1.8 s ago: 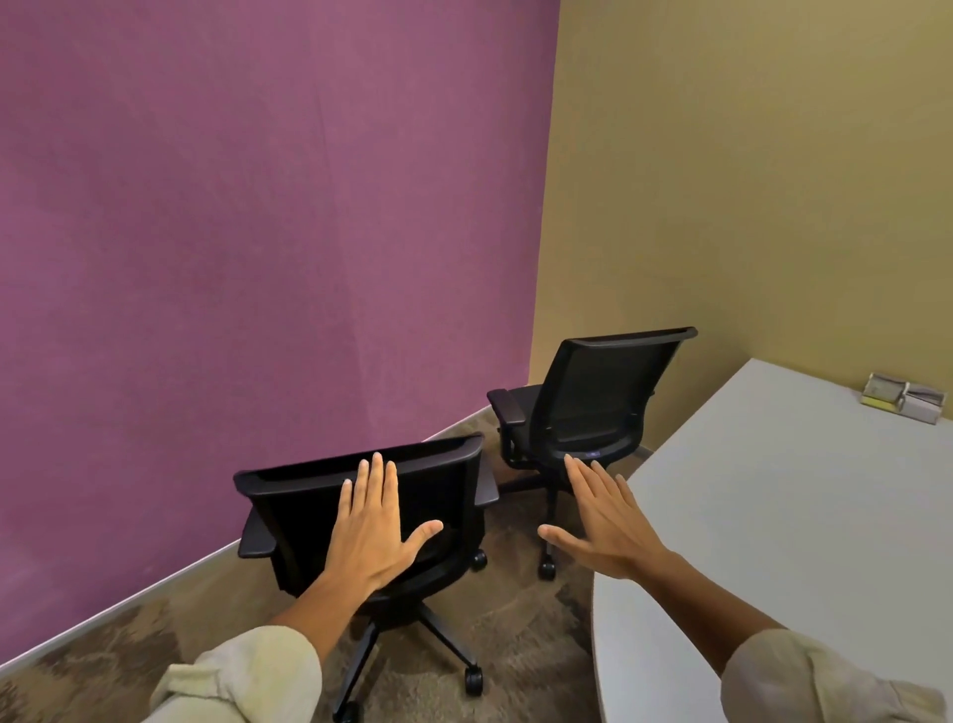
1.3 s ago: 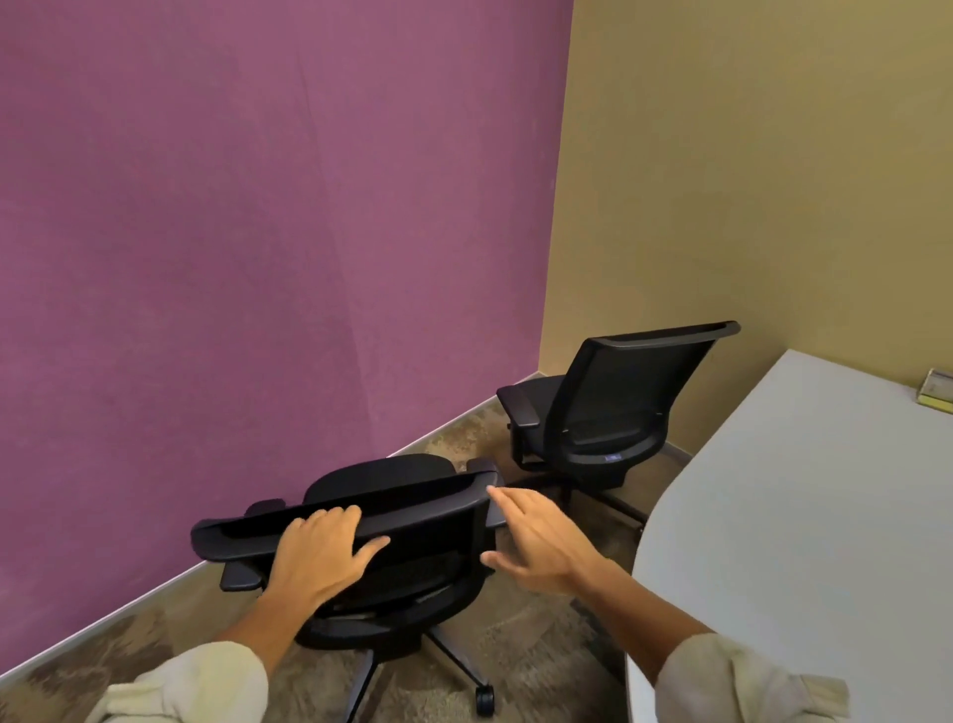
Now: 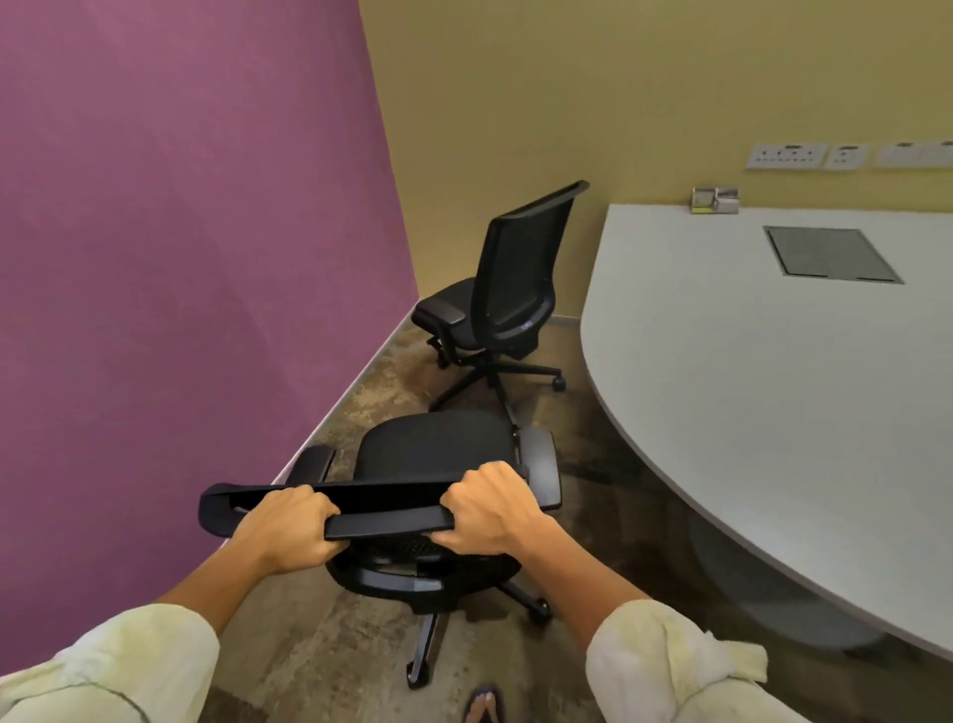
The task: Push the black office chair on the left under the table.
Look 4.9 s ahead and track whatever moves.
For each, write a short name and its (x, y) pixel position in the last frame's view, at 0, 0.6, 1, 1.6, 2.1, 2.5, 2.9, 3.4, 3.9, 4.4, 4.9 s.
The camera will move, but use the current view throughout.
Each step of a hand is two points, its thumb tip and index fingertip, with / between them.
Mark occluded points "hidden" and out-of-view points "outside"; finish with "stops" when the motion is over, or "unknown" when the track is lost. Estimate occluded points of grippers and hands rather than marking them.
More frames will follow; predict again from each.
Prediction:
black office chair: (424, 529) (465, 546) (465, 548) (471, 520) (514, 480) (510, 446) (503, 437) (517, 411) (545, 403) (568, 398) (558, 379)
left hand: (345, 534)/(308, 540) (385, 538)/(344, 533) (367, 509)/(343, 495) (387, 446)/(381, 433) (456, 398)/(450, 388) (467, 363)/(465, 355) (461, 361)/(458, 352) (475, 328)/(479, 332) (513, 317)/(521, 322) (543, 316)/(549, 319) (532, 307)/(550, 304)
right hand: (429, 521)/(470, 516) (477, 564)/(516, 570) (480, 587)/(505, 605) (450, 537)/(464, 530) (512, 479)/(522, 490) (495, 436)/(498, 444) (486, 435)/(493, 443) (496, 400)/(497, 400) (536, 386)/(539, 390) (578, 383)/(577, 383) (551, 343)/(573, 361)

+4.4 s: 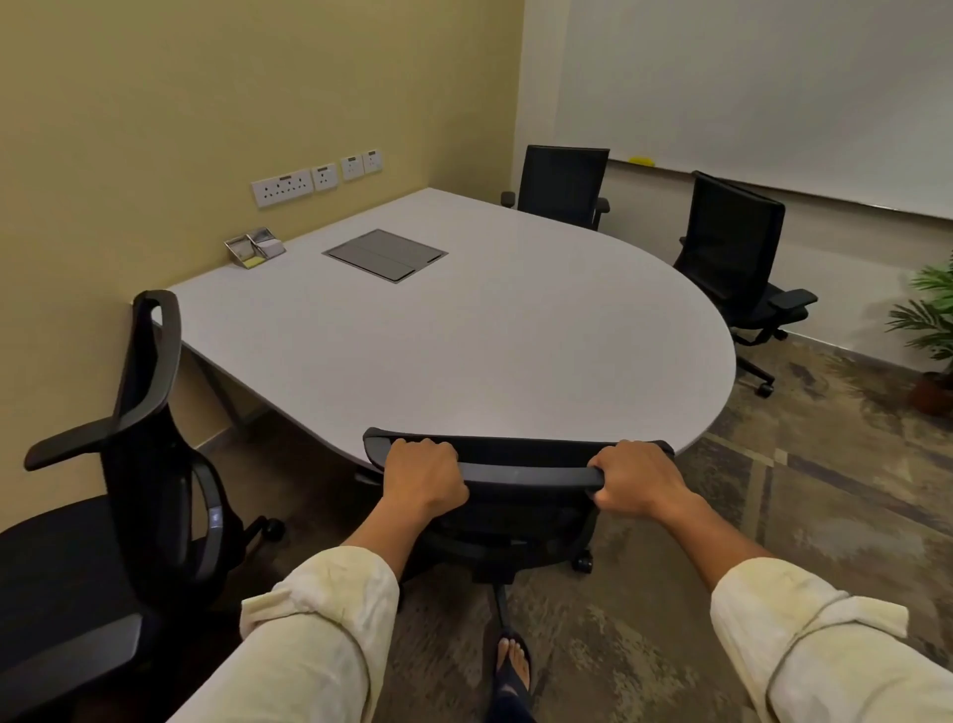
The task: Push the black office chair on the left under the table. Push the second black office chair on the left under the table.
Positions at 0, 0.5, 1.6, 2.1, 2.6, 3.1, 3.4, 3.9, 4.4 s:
black office chair: (506, 522) (499, 534) (480, 525) stops
black office chair: (141, 529) (141, 529) (135, 516) (135, 565) (148, 611) (146, 634) (137, 628) (143, 549) (135, 529)
left hand: (450, 478)/(446, 475) (461, 483)/(457, 459) (175, 378)/(145, 385) (91, 502)/(40, 533) (14, 630)/outside outside outside outside outside
right hand: (608, 496)/(614, 497) (569, 492)/(578, 484) (216, 357)/(196, 308) (203, 422)/(160, 371) (150, 513)/(162, 480) (89, 590)/(112, 576) (42, 593)/(79, 578) (78, 473)/(102, 469) outside/(5, 499)

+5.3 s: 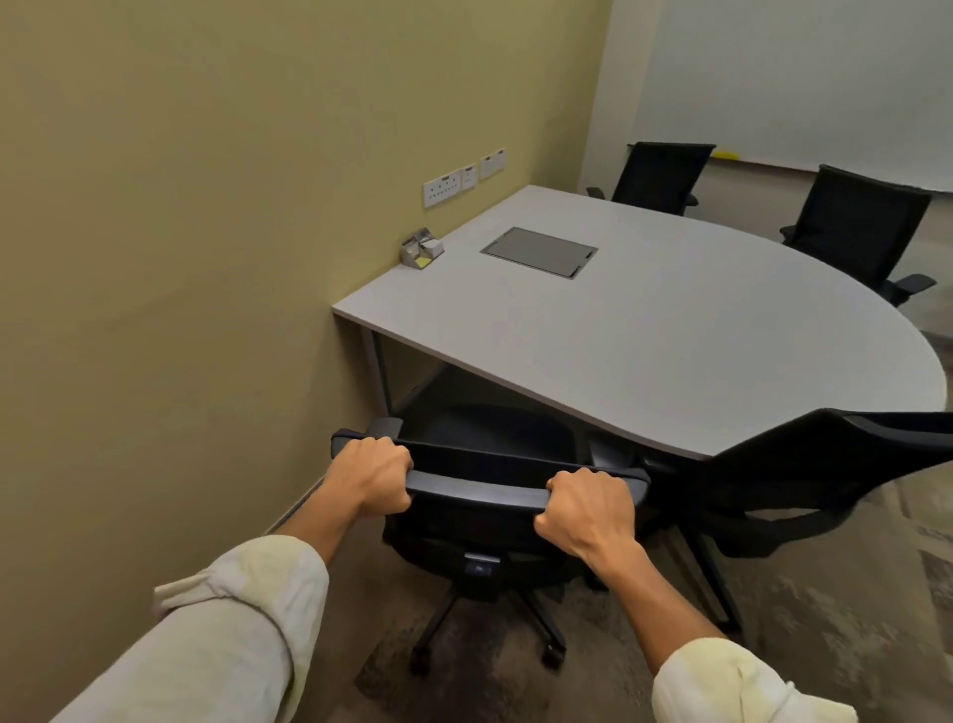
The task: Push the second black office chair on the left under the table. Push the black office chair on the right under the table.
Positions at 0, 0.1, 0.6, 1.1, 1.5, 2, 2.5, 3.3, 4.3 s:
black office chair: (484, 525) (489, 508) (500, 440) (426, 363) (403, 336) (398, 319) (396, 317) (432, 308) hidden
left hand: (397, 492)/(393, 487) (395, 476)/(393, 471) (404, 415)/(405, 415) (364, 344)/(365, 344) (356, 318)/(356, 315) (361, 300)/(361, 300) (363, 298)/(362, 294) (560, 336)/(573, 301) outside
right hand: (556, 515)/(565, 520) (550, 500)/(558, 505) (537, 435)/(544, 439) (468, 374)/(469, 376) (443, 348)/(444, 348) (440, 327)/(445, 329) (439, 323)/(445, 327) (582, 371)/(618, 344) outside

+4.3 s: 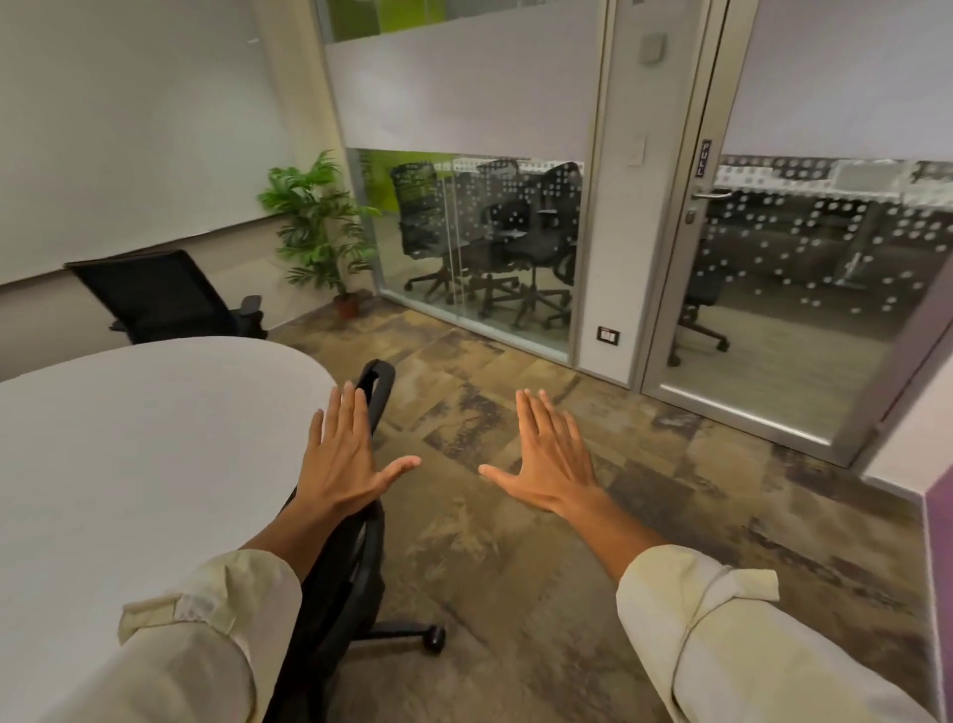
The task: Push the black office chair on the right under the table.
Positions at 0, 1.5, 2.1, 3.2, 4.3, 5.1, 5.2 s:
black office chair: (171, 306) (171, 306) (171, 306) (171, 306) (198, 303) (249, 304) (252, 303)
left hand: (418, 454)/(357, 390) (428, 262)/(395, 248) (372, 245)/(344, 236) (236, 245)/(201, 241) (156, 265)/(122, 253) (238, 261)/(232, 261) (244, 259)/(239, 259)
right hand: (480, 464)/(523, 388) (455, 262)/(468, 236) (394, 251)/(403, 233) (253, 234)/(244, 220) (179, 257)/(185, 256) (264, 241)/(268, 239) (267, 241)/(270, 238)

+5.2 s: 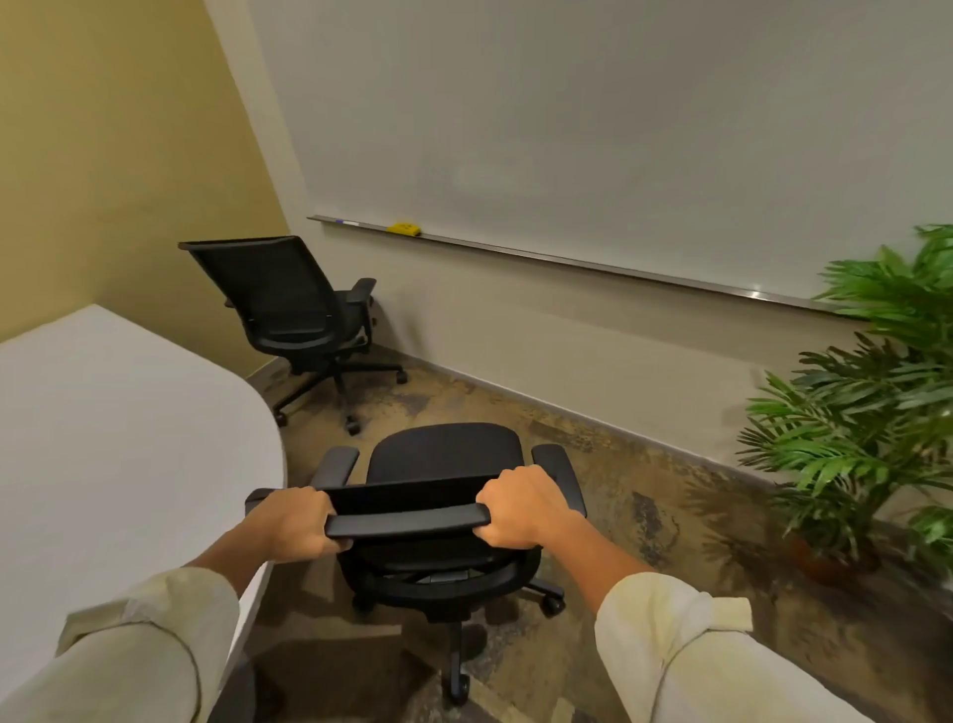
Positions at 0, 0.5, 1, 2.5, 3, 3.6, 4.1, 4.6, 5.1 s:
black office chair: (444, 532) (449, 512) (458, 455) (454, 496) (405, 473) (405, 430) (396, 415) (367, 410) (327, 410)
left hand: (345, 538)/(330, 530) (379, 501)/(365, 500) (439, 425)/(421, 436) (489, 464)/(482, 483) (423, 432)/(409, 447) (421, 390)/(415, 411) (413, 387)/(412, 395) (374, 381)/(372, 390) (326, 382)/(326, 386)
right hand: (475, 524)/(500, 520) (504, 473)/(527, 466) (531, 387)/(536, 383) (504, 385)/(502, 382) (432, 369)/(426, 369) (411, 337)/(411, 333) (396, 331)/(396, 336) (357, 334)/(356, 335) (308, 338)/(304, 343)

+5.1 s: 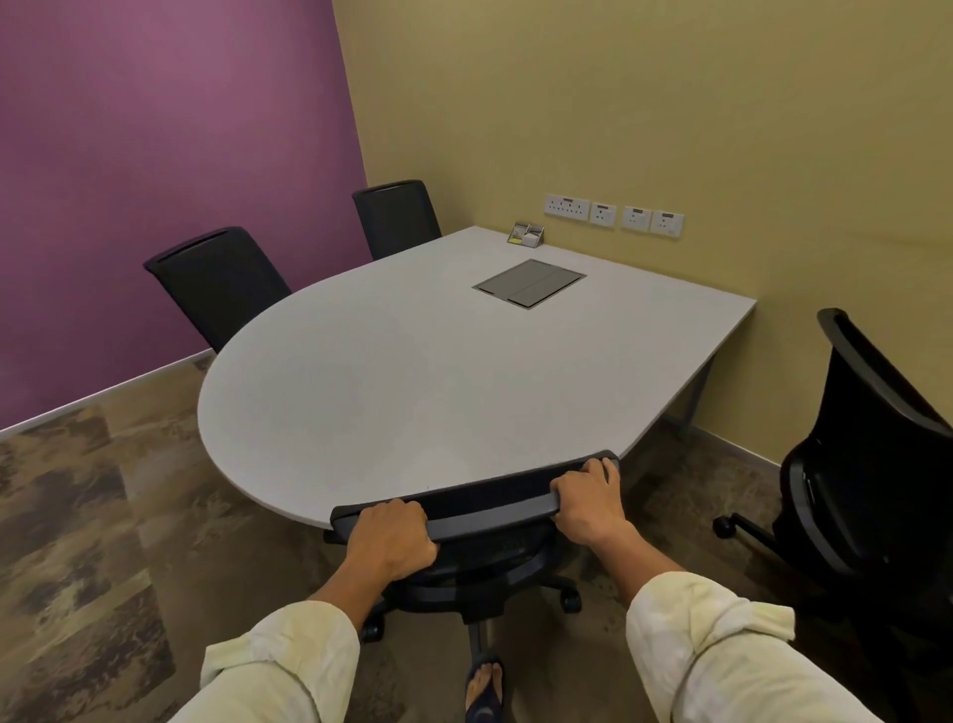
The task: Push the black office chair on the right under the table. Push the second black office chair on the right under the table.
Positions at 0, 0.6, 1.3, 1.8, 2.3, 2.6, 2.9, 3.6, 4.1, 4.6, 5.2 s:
black office chair: (474, 559) (477, 550) (533, 501) stops
black office chair: (871, 507) (871, 507) (871, 507) (905, 512) (892, 530) (887, 535) (874, 536) (798, 552) (769, 529) (731, 496) (725, 488)
left hand: (428, 540)/(415, 540) (439, 527)/(423, 528) (557, 403)/(544, 402) (680, 363)/(672, 343) (796, 353)/(802, 325) (839, 370)/(873, 350) (843, 384)/(851, 382) (810, 452)/(779, 433) (789, 442)/(756, 429) (779, 415)/(750, 409) (838, 428)/(802, 420)
right hand: (557, 507)/(552, 502) (555, 506)/(549, 488) (692, 385)/(698, 365) (867, 385)/(909, 363) (881, 381)/(910, 383) (858, 399)/(886, 406) (886, 419)/(901, 431) (916, 509)/(946, 529) (908, 495)/(932, 507) (891, 450)/(903, 458) (918, 433)/(920, 433)

